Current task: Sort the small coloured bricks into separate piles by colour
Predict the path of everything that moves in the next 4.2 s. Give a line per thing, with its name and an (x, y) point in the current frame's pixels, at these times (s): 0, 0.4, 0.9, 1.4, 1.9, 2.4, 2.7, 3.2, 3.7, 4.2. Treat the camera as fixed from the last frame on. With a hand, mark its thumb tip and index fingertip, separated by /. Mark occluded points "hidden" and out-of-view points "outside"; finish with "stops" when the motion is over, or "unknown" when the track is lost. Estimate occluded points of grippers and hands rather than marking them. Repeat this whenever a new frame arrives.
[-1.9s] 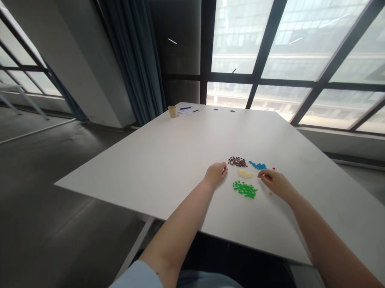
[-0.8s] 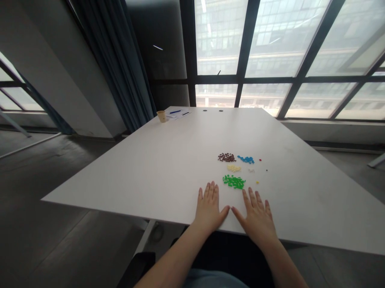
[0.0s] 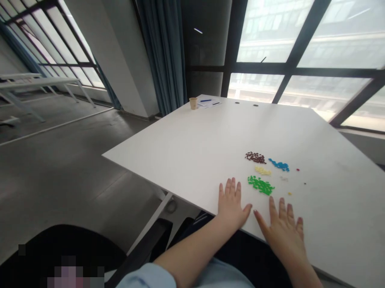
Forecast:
pile of small coloured bricks: (263, 171) (263, 171) (263, 171) (263, 171) (263, 171) (266, 166) (269, 166) (269, 165) (253, 164) (222, 147)
left hand: (252, 203)/(240, 182) (250, 204)/(241, 181) (257, 205)/(239, 178) (253, 206)/(237, 184) (262, 201)/(247, 167) (268, 178)/(259, 152) (268, 177)/(267, 150) (264, 175)/(272, 150) (252, 168)/(257, 157) (221, 144)/(225, 144)
right hand: (257, 213)/(272, 199) (254, 210)/(272, 198) (256, 216)/(272, 199) (263, 227)/(269, 203) (264, 207)/(282, 188) (269, 178)/(284, 162) (268, 177)/(272, 156) (264, 177)/(270, 151) (251, 170)/(251, 157) (221, 148)/(223, 143)

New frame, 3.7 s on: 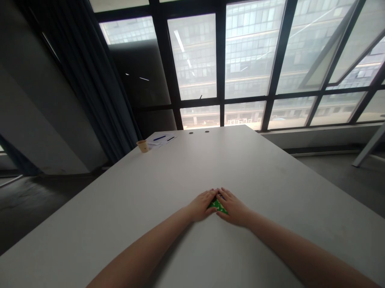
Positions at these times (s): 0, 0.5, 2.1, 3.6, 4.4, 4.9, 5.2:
pile of small coloured bricks: (217, 204) (182, 194) (178, 203) (183, 204) (184, 203) (183, 201) (179, 199)
left hand: (217, 210)/(219, 192) (180, 190)/(185, 187) (176, 184)/(181, 180) (177, 190)/(180, 186) (178, 190)/(177, 180) (180, 191)/(183, 182) (177, 188)/(179, 182)
right hand: (217, 213)/(214, 194) (180, 197)/(182, 188) (171, 200)/(180, 182) (185, 187)/(179, 187) (190, 186)/(184, 185) (178, 209)/(181, 189) (179, 200)/(175, 190)

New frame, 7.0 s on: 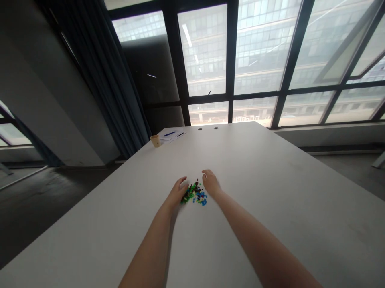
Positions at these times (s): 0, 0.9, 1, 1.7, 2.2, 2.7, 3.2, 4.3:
pile of small coloured bricks: (194, 193) (198, 193) (198, 192) (199, 194) (203, 191) (201, 191) (202, 191) (207, 189)
left hand: (190, 187)/(188, 179) (199, 205)/(195, 184) (201, 202)/(198, 183) (199, 192)/(195, 179) (203, 190)/(202, 181) (202, 195)/(197, 182) (202, 214)/(194, 183) (239, 227)/(233, 207)
right hand: (204, 176)/(200, 173) (202, 201)/(199, 185) (201, 197)/(196, 187) (206, 178)/(200, 175) (205, 179)/(198, 178) (202, 202)/(204, 184) (219, 184)/(218, 177) (248, 229)/(246, 209)

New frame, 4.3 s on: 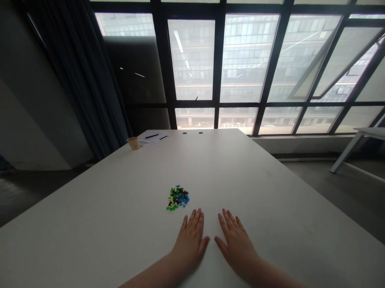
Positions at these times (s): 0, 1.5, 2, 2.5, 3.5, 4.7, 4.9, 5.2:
small dark brown brick: hidden (191, 192) (191, 192) (196, 193) (207, 196) (221, 188) stops
left hand: (207, 236)/(205, 215) (184, 195)/(188, 197) (208, 195)/(206, 193) (200, 191)/(202, 191) (205, 197)/(206, 192) (188, 197)/(191, 197) (187, 196)/(190, 197) (199, 195)/(202, 194)
right hand: (216, 238)/(217, 217) (214, 191)/(211, 193) (212, 193)/(207, 191) (212, 191)/(211, 190) (212, 198)/(209, 193) (230, 181)/(229, 181) (231, 183)/(229, 183) (225, 186)/(223, 187)

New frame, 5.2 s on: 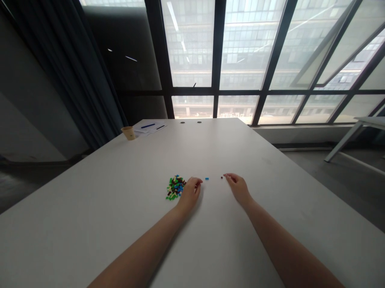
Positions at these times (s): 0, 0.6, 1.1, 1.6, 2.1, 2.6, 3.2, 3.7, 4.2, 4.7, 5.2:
small reddish-brown brick: hidden hidden hidden hidden hidden hidden hidden (196, 184) (204, 185) (206, 187) (208, 189)
left hand: (199, 185)/(202, 184) (206, 186)/(204, 184) (189, 186)/(190, 184) (187, 185)/(189, 185) (204, 185)/(205, 187) (206, 186)/(207, 190) (187, 185)/(189, 185) (193, 184)/(196, 184) (203, 187)/(206, 184) (204, 186)/(204, 186) (198, 187)/(203, 181)
right hand: (225, 176)/(223, 176) (210, 190)/(206, 186) (213, 184)/(210, 183) (216, 187)/(211, 185) (210, 190)/(207, 188) (210, 187)/(208, 188) (214, 186)/(211, 186) (214, 188)/(208, 184) (214, 187)/(209, 184) (213, 185)/(211, 186) (210, 189)/(205, 184)

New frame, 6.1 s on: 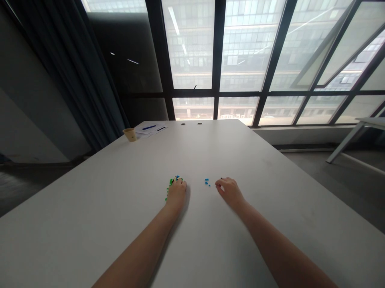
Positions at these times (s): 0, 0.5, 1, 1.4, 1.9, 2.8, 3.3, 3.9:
small reddish-brown brick: (218, 186) (223, 180) stops
small green brick: hidden hidden hidden (202, 190) (204, 192) (208, 199) stops
tiny brown brick: hidden hidden (190, 179) (190, 179) (190, 179) (197, 185) (201, 189) (205, 189)
left hand: (184, 187)/(186, 189) (183, 185)/(186, 187) (178, 186)/(181, 184) (202, 189)/(201, 187) (201, 188)/(199, 188) (190, 186)/(193, 185) (202, 188)/(204, 185) (205, 192)/(204, 190)
right hand: (217, 186)/(215, 188) (227, 181)/(223, 181) (225, 182)/(221, 180) (209, 190)/(207, 186) (207, 193)/(206, 191) (214, 197)/(207, 196) (216, 189)/(209, 189) (209, 192)/(206, 189)

